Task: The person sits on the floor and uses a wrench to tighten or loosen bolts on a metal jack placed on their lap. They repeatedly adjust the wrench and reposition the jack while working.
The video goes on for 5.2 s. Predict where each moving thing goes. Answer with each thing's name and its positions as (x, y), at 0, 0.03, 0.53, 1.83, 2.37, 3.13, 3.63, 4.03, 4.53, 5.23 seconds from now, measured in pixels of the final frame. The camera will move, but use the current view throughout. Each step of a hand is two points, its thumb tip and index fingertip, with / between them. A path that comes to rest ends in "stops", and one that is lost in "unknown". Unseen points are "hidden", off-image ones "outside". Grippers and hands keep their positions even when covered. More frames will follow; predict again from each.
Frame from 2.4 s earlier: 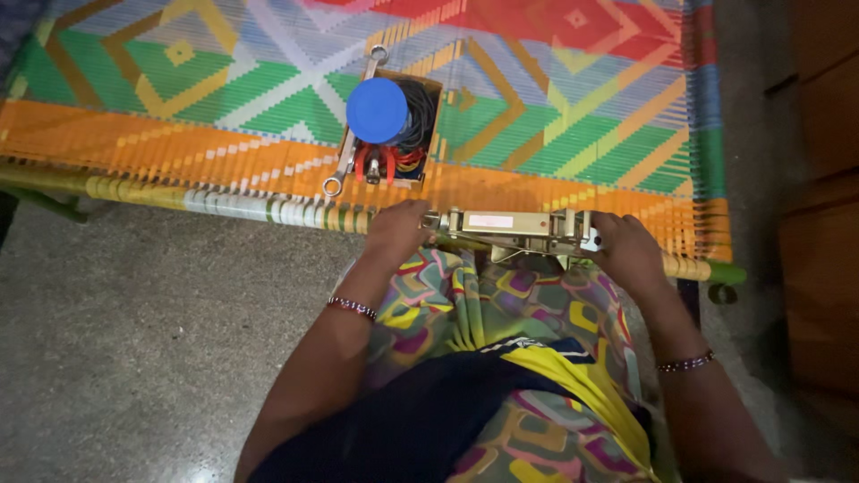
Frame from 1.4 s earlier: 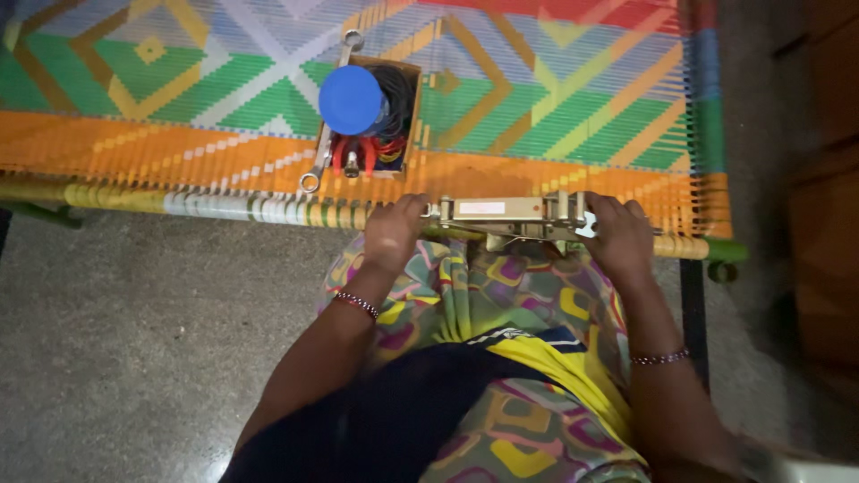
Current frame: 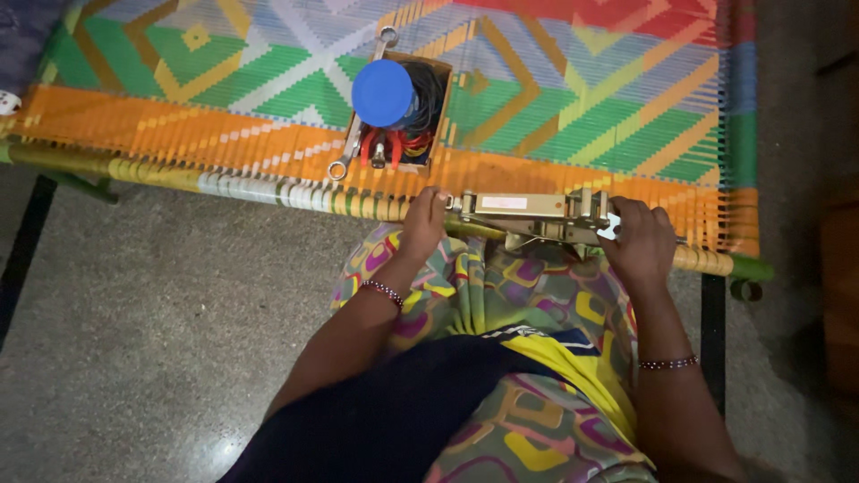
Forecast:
small flat open-ended wrench: (617, 228) (617, 228) (616, 229) (614, 228) (617, 230) (614, 224) (614, 225) (615, 228) (614, 224) (713, 212)
left hand: (442, 195)/(445, 195) (440, 194)/(445, 195) (441, 189)/(440, 192) (437, 193)/(437, 200) (448, 202)/(445, 180) (435, 194)/(438, 198) (436, 189)/(443, 209) (437, 196)/(441, 212) (436, 200)/(441, 204) (447, 213)/(445, 191)
right hand: (603, 234)/(613, 203) (603, 234)/(613, 202) (602, 235)/(613, 204) (601, 237)/(611, 206) (606, 236)/(616, 203) (605, 232)/(614, 200) (607, 231)/(613, 200) (603, 237)/(613, 203) (611, 228)/(614, 198) (686, 211)/(699, 193)

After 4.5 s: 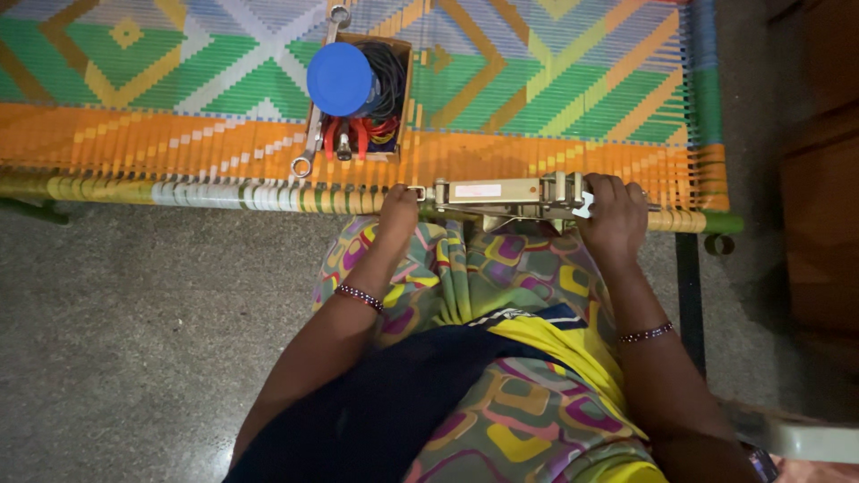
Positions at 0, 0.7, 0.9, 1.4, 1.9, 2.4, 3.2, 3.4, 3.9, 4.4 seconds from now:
small flat open-ended wrench: (591, 205) (685, 185) (720, 213) (480, 224) (472, 208) (459, 204) (471, 218) (467, 217) (461, 216) (452, 211)
left hand: (410, 193)/(416, 195) (423, 205)/(418, 183) (423, 204)/(422, 187) (420, 203)/(415, 182) (419, 205)/(417, 181) (414, 203)/(425, 179) (419, 202)/(424, 177) stops
right hand: (587, 209)/(589, 179) (659, 187)/(671, 167) (684, 216)/(695, 197) (497, 234)/(490, 219) (475, 215)/(476, 208) (468, 210)/(472, 207) (475, 224)/(478, 210) (471, 229)/(475, 218) (471, 223)/(472, 226) (476, 222)/(465, 210)

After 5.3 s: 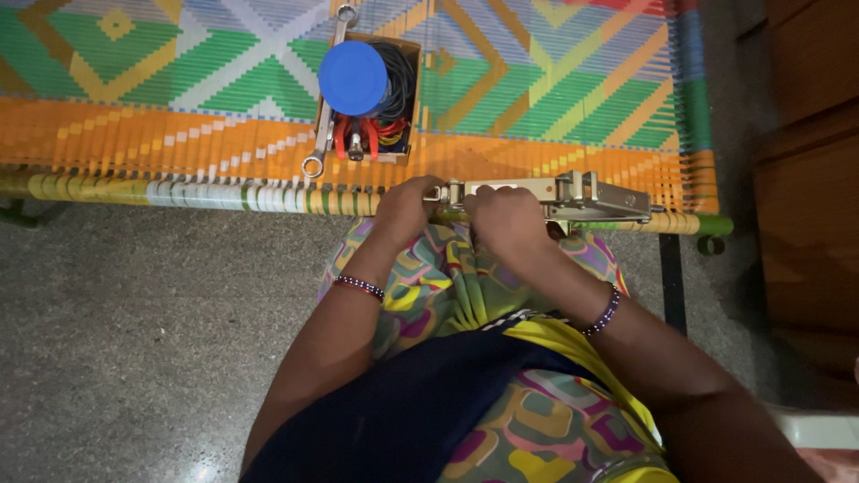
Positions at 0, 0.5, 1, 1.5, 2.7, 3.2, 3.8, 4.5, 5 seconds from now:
small flat open-ended wrench: (464, 205) hidden hidden hidden (501, 167) (477, 168) (459, 166) (479, 170) (494, 172)
right hand: (482, 220)/(481, 214) (444, 224)/(449, 219) (449, 222)/(451, 219) (443, 230)/(439, 217) (516, 179)/(526, 156) (491, 157)/(491, 150) (458, 168)/(455, 158) (456, 192)/(452, 183) (511, 161)/(507, 159)

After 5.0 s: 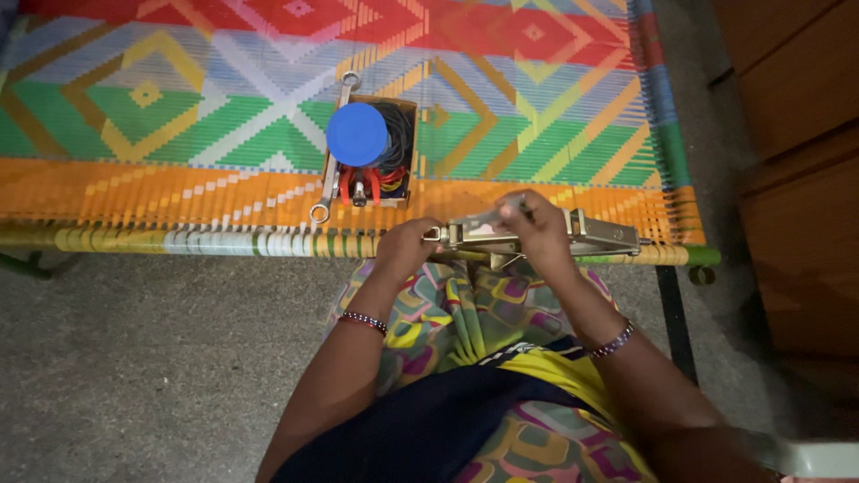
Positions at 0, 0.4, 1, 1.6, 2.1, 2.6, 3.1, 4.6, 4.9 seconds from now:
metal scissor jack: (534, 237) (539, 235) (544, 236) (543, 236) (539, 236) (528, 235) (521, 233) (528, 235) (508, 236)
small flat open-ended wrench: (489, 217) (472, 243) hidden hidden (544, 243) (659, 235) (638, 248) stops
left hand: (440, 248)/(439, 223) (437, 245)/(438, 223) (435, 244)/(438, 224) (438, 244)/(440, 226) (440, 245)/(438, 219) (430, 246)/(432, 226) (421, 236)/(422, 223) (415, 223)/(409, 217) (398, 224)/(405, 236)
right hand: (503, 207)/(500, 205) (483, 242)/(482, 240) (463, 253)/(460, 239) (462, 264)/(456, 255) (560, 235)/(570, 224) (679, 231)/(681, 231) (645, 237)/(646, 241) (631, 230)/(628, 237) (661, 231)/(661, 233)

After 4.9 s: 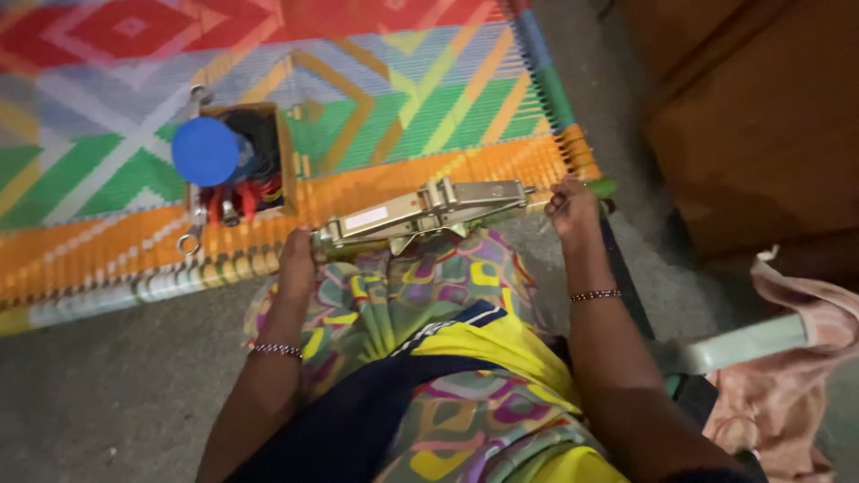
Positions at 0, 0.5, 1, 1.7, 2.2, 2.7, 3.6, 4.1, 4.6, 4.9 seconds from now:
small flat open-ended wrench: (548, 200) (563, 198) (556, 191) (551, 190) (542, 187) (539, 186) (551, 183) (542, 177) (563, 173) (549, 171)
left hand: (303, 230)/(316, 240) (309, 229)/(314, 238) (312, 230)/(317, 237) (313, 228)/(318, 235) (312, 229)/(318, 239) (312, 230)/(319, 238) (322, 228)/(325, 231) (324, 225)/(328, 228) (311, 229)/(319, 234) (311, 227)/(317, 233)
right hand: (564, 178)/(565, 180) (564, 179)/(574, 181) (589, 170)/(578, 171) (565, 171)/(573, 173) (544, 173)/(558, 170) (540, 173)/(556, 169) (551, 175)/(563, 173) (529, 183)/(542, 169) (564, 166)/(567, 171) (551, 162)/(568, 157)

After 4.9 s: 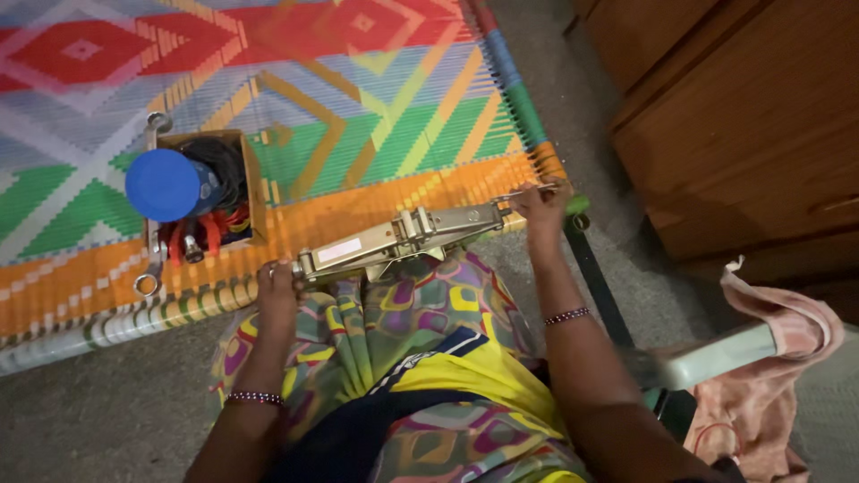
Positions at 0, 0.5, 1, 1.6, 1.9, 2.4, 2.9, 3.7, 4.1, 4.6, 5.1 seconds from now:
small flat open-ended wrench: (528, 192) (519, 187) (521, 186) (518, 184) (518, 180) (537, 207) (529, 207) (529, 210) (531, 204) (527, 207) (537, 207)
right hand: (529, 184)/(546, 177) (517, 185)/(527, 171) (515, 182)/(526, 180) (515, 180)/(526, 175) (514, 175)/(525, 170) (541, 203)/(552, 197) (526, 203)/(538, 199) (531, 205)/(537, 201) (530, 197)/(539, 195) (529, 200)/(535, 196) (544, 197)/(542, 198)

